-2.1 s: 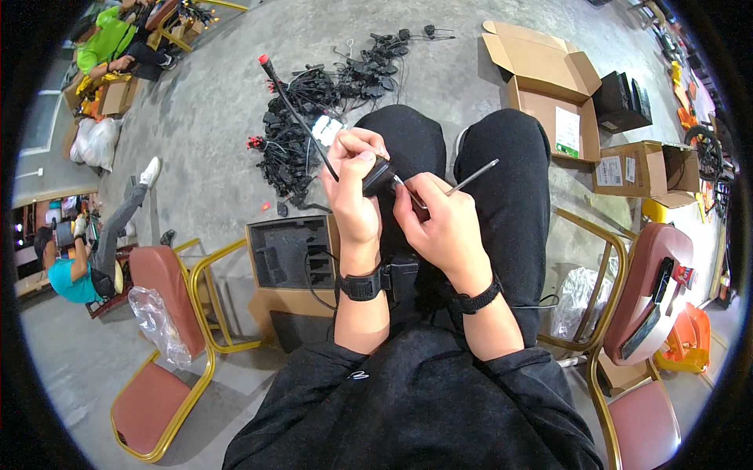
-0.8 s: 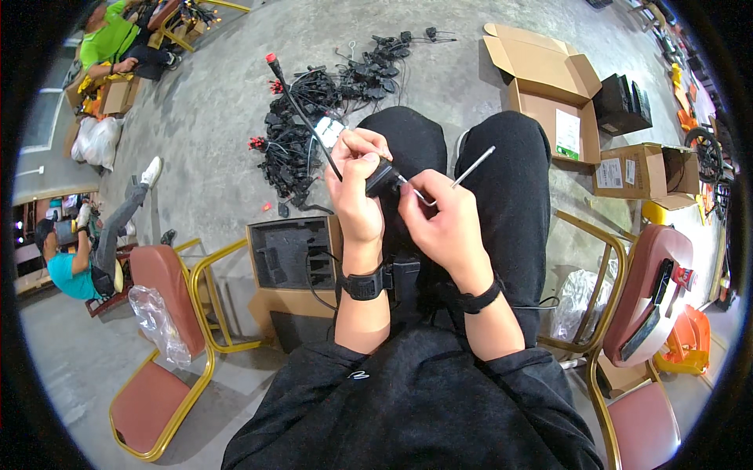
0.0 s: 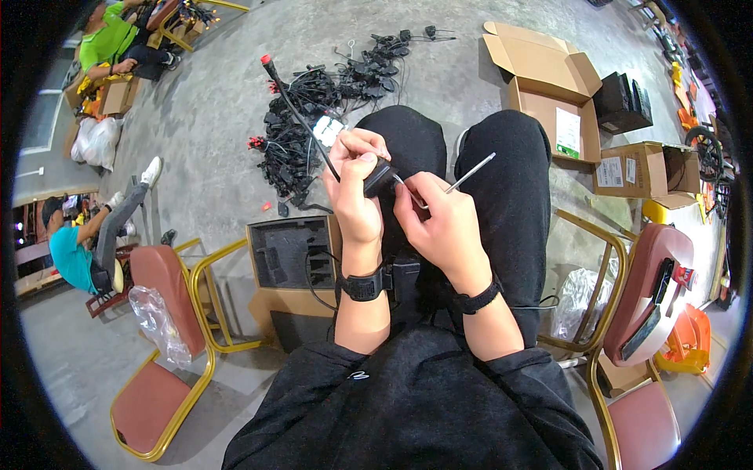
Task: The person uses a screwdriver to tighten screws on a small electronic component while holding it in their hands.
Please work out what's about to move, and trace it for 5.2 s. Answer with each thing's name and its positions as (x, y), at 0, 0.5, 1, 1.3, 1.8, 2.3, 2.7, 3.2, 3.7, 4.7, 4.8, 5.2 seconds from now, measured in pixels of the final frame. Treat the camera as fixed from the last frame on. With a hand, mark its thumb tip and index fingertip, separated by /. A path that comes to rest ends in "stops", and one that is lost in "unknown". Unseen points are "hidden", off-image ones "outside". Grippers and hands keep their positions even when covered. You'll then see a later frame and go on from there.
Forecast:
black bike light with red-tipped cable: (379, 177) (378, 178) (378, 176) (380, 177) (385, 182) (376, 178) (389, 161) (375, 165) (380, 154) (373, 158) (385, 156) (390, 154)
silver L-shaped hex key: (455, 184) (457, 180) (454, 191) (456, 190) (459, 172) (469, 174) (466, 173) (461, 173) (464, 168) (460, 169) (469, 170) (473, 170)
left hand: (366, 157)/(372, 157) (364, 157)/(370, 158) (363, 157)/(369, 159) (363, 155)/(369, 157) (369, 159)/(379, 157) (332, 150)/(359, 154) (243, 200)/(252, 152) outside outside outside outside outside
right hand: (400, 189)/(409, 195) (401, 191)/(406, 200) (401, 192)/(413, 195) (402, 191)/(412, 192) (411, 179)/(415, 207) (383, 199)/(412, 164) (387, 185)/(402, 158) (382, 189)/(398, 159) (386, 182)/(403, 153) (389, 184)/(406, 154) stops

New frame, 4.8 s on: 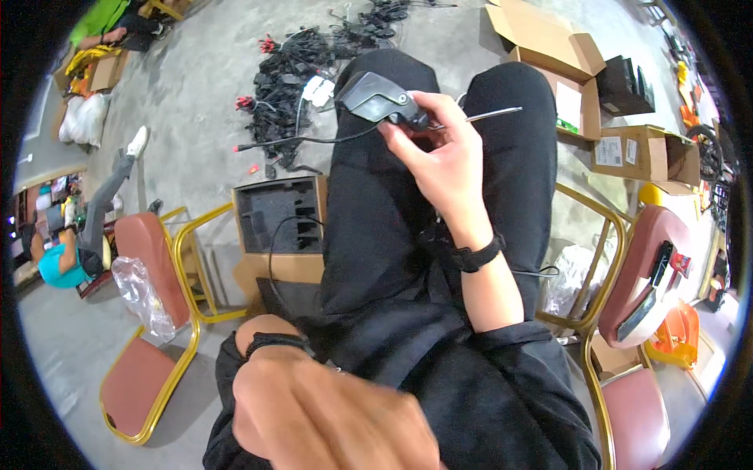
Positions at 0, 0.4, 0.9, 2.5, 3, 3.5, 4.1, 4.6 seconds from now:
black bike light with red-tipped cable: (380, 100) (386, 97) (382, 94) (383, 92) (389, 95) (377, 90) (372, 96) (365, 95)

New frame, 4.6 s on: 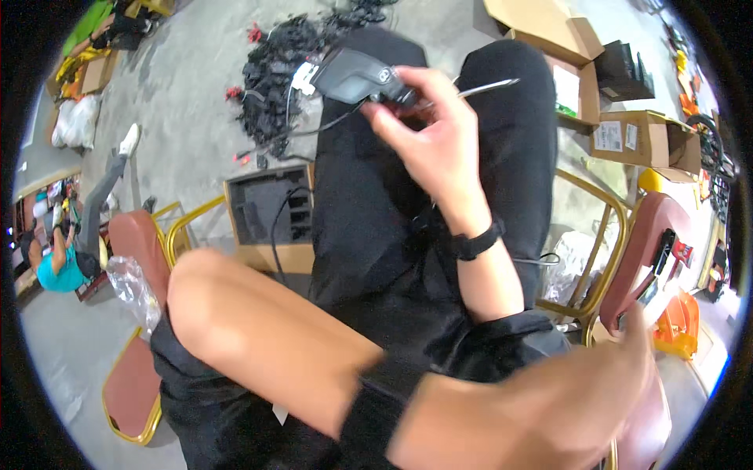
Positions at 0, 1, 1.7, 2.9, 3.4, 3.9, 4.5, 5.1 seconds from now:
black bike light with red-tipped cable: (359, 78) (384, 95) (378, 80) (367, 99) (369, 91) (374, 93) (370, 95) (367, 94)
silver L-shaped hex key: (466, 93) (486, 119) (473, 107) (392, 119) (448, 109) (451, 106) (448, 96) (448, 109)
left hand: (603, 396)/(609, 347) (325, 64)/(384, 45) (370, 73)/(392, 34) (319, 73)/(383, 91) (336, 64)/(381, 86) stops
right hand: (376, 111)/(398, 80) (386, 118)/(408, 83) (378, 120)/(408, 103) (398, 120)/(417, 158) (390, 128)/(404, 129) (395, 125)/(408, 137) (392, 123)/(400, 140) (387, 127)/(399, 140)

